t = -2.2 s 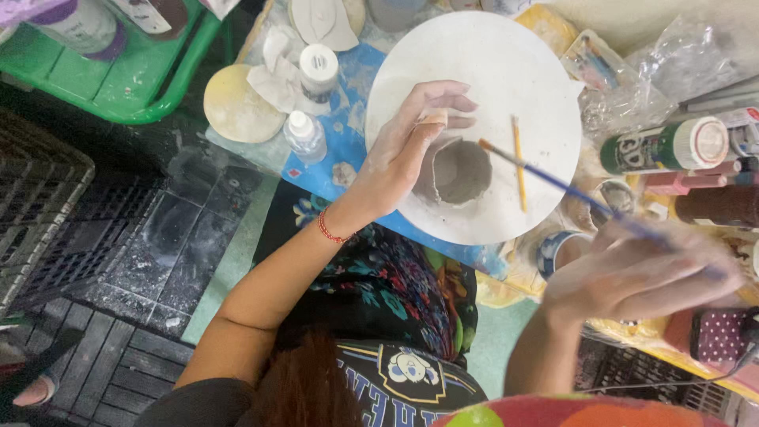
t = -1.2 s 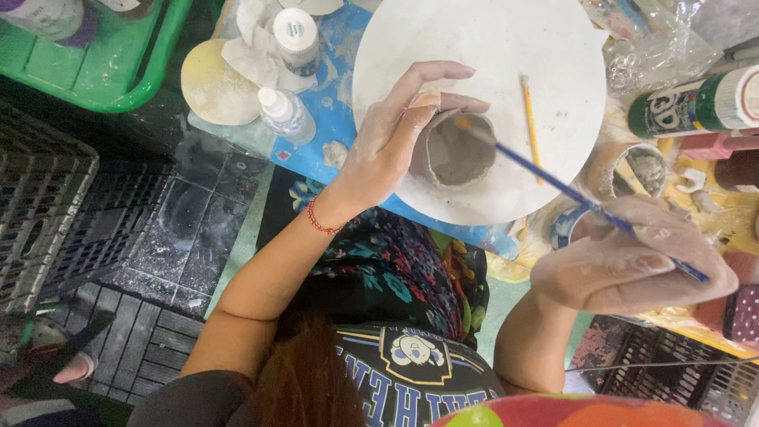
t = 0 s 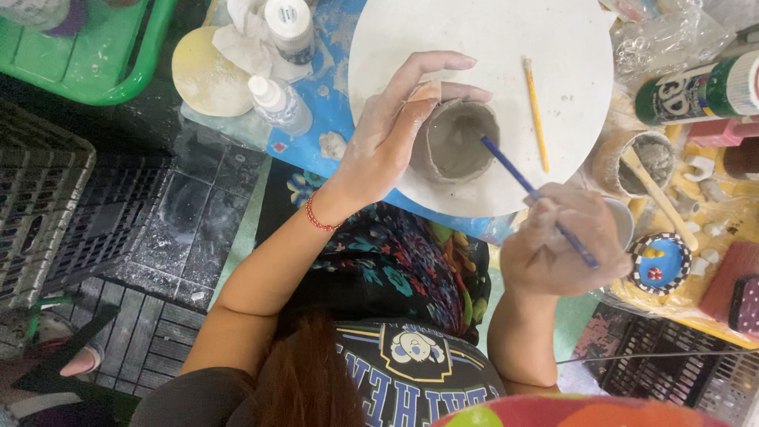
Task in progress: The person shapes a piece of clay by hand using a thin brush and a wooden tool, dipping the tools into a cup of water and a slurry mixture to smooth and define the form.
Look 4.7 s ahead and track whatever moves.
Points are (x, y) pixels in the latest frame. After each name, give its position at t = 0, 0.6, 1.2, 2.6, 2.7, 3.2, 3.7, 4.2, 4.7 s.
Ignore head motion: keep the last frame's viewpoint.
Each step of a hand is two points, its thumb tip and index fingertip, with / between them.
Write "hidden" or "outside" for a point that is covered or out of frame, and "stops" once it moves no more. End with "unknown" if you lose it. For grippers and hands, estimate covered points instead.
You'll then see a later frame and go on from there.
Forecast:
blue-handled paintbrush: (530, 190) (517, 188) (536, 187) (528, 211) (512, 189) (537, 224) (532, 205) (551, 201) (529, 183)
right hand: (547, 202)/(565, 211) (552, 217)/(562, 202) (578, 204)/(581, 186) (549, 228)/(544, 222) (535, 212)/(530, 205) (579, 265)/(560, 245) (567, 231)/(548, 217) (599, 249)/(592, 218) (572, 221)/(574, 199)

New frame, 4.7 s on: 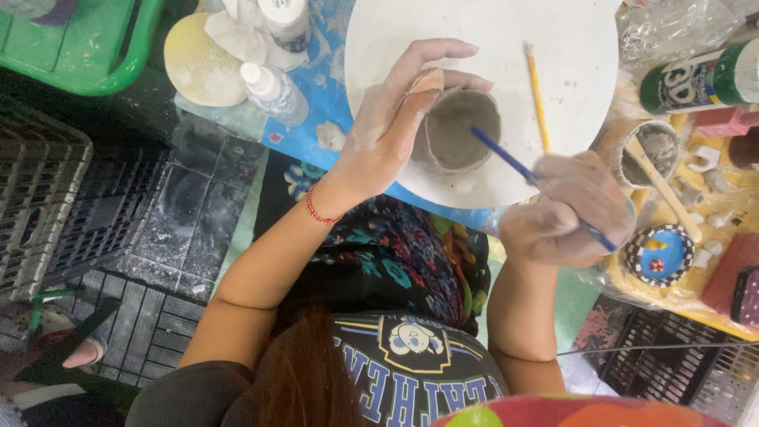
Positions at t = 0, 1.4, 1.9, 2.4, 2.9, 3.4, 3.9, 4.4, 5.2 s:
blue-handled paintbrush: (533, 179) (487, 203) (526, 193) (557, 181) (524, 182) (532, 119) (517, 136) (511, 124) (500, 126)
small gray clay pot: (460, 132) (458, 131) (457, 130) (457, 129) (458, 129) (444, 113) (436, 108) (433, 99) (426, 90)
left hand: (430, 85)/(461, 61) (426, 84)/(459, 60) (427, 82)/(460, 59) (429, 87)/(459, 60) (427, 80)/(459, 56) (406, 77)/(433, 43) (387, 63)/(429, 31) (387, 68)/(418, 35) (375, 46)/(429, 26)
right hand: (576, 219)/(579, 195) (542, 234)/(534, 214) (569, 236)/(550, 225) (638, 201)/(611, 181) (569, 209)/(549, 183) (588, 125)/(563, 119) (567, 142)/(542, 125) (549, 127)/(543, 118) (555, 167)/(542, 137)

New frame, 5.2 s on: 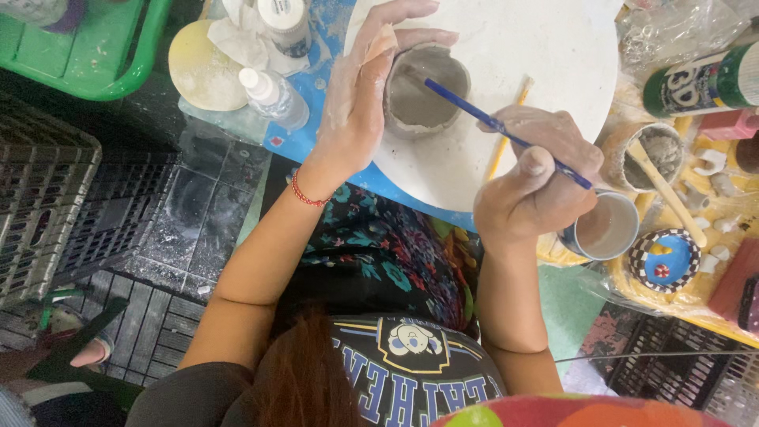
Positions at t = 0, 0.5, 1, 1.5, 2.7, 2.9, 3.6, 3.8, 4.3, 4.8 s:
blue-handled paintbrush: (498, 127) (525, 148) (523, 147) (501, 127) (529, 132) (519, 139) (515, 143) (549, 134) (525, 147) (465, 186)
left hand: (375, 48)/(429, 28) (381, 57)/(423, 30) (381, 59)/(422, 28) (370, 58)/(419, 28) (372, 68)/(418, 32) (369, 70)/(418, 30) (371, 76)/(418, 34) stops
right hand: (552, 167)/(541, 137) (601, 170)/(577, 146) (589, 176)/(570, 146) (553, 152)/(533, 130) (601, 154)/(580, 124) (589, 164)/(561, 135) (591, 182)/(565, 152) (613, 178)/(592, 152) (576, 199)/(556, 165) (524, 237)/(507, 215)

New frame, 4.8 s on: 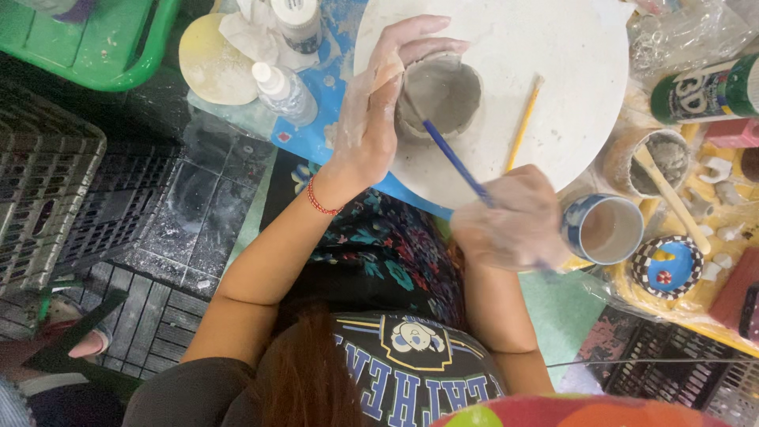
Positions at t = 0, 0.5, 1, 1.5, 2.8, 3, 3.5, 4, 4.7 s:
blue-handled paintbrush: (476, 186) (552, 188) (663, 217) (697, 200) (573, 207) (588, 207) (579, 213) (626, 157) (549, 99)
small gray clay pot: (439, 97) (446, 109) (561, 132) (561, 132) (530, 152) (535, 154) (537, 151) (529, 147) (529, 147)
round white turntable: (491, 78) (491, 80) (496, 80) (514, 91) (492, 88) stops
left hand: (390, 71)/(433, 31) (402, 85)/(434, 28) (466, 144)/(479, 83) (527, 138)/(537, 73) (531, 108)/(563, 89) (535, 117)/(565, 110) (534, 113)/(564, 87) (490, 126)/(523, 69) (358, 179)/(401, 84)
right hand: (534, 239)/(516, 217) (579, 217)/(658, 243) (692, 225)/(729, 223) (754, 224)/(735, 205) (605, 226)/(611, 222) (614, 227)/(617, 225) (615, 253)/(610, 246) (629, 217)/(634, 209) (598, 154)/(620, 114)

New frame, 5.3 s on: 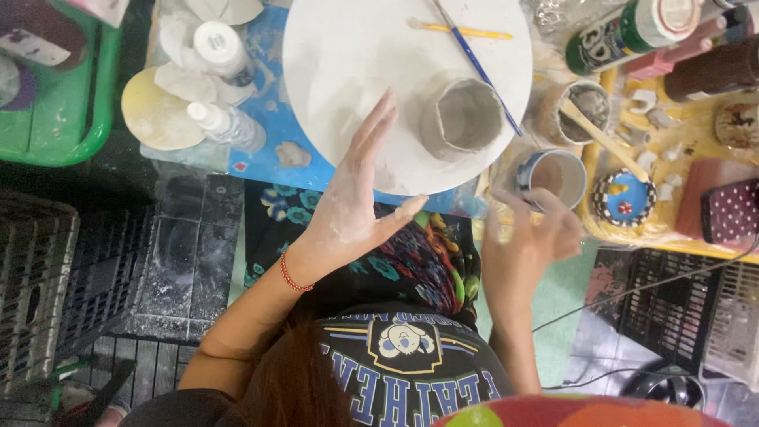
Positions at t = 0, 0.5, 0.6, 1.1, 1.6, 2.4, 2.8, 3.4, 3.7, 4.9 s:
flat wooden modeling tool: hidden (494, 178) (502, 185) (604, 223) (591, 197) (522, 211) (506, 196) (504, 188) (504, 184) (521, 161)
left hand: (426, 198)/(389, 111) (428, 194)/(400, 111) (424, 190)/(395, 117) (418, 182)/(398, 117) (421, 187)/(404, 120) (429, 188)/(414, 115) (441, 192)/(408, 114) (441, 199)/(410, 116) (441, 199)/(408, 115) (436, 203)/(402, 115)
right hand: (492, 212)/(504, 198) (480, 178)/(506, 185) (493, 183)/(509, 193) (668, 236)/(644, 231) (580, 203)/(577, 200) (498, 207)/(506, 198) (498, 211)/(485, 184) (487, 196)/(486, 186) (486, 190)/(489, 182) (510, 170)/(514, 158)

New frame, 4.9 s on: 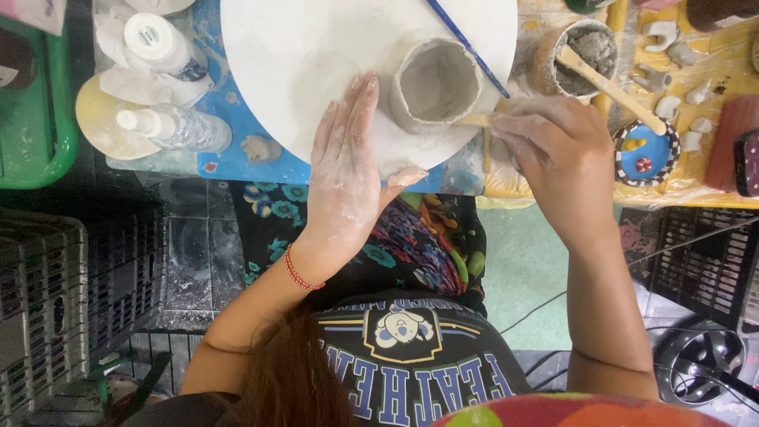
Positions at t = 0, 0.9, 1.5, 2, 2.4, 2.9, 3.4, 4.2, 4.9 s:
small gray clay pot: (436, 85) (415, 83) (403, 96) (356, 121) (371, 114) (432, 94) (345, 101) (371, 118) (406, 127)
round white turntable: (369, 45) (359, 44) (359, 33) stops
flat wooden modeling tool: (504, 125) (478, 100) (465, 104) (407, 69) (351, 48) (351, 48) (351, 48) (499, 96) (637, 178)
left hand: (424, 179)/(369, 88) (422, 176)/(343, 74) (433, 141)/(336, 34) (402, 149)/(257, 72) (398, 165)/(267, 50) (299, 136)/(338, 33) (288, 61)/(354, 8) (316, 71)/outside (362, 81)/(401, 21)
right hand: (500, 134)/(501, 121) (469, 107)/(475, 92) (466, 121)/(473, 107) (435, 101)/(428, 63) (377, 200)/(440, 23) (399, 155)/(449, 52) (432, 108)/(496, 31) (535, 120)/(532, 112) (679, 199)/(642, 185)

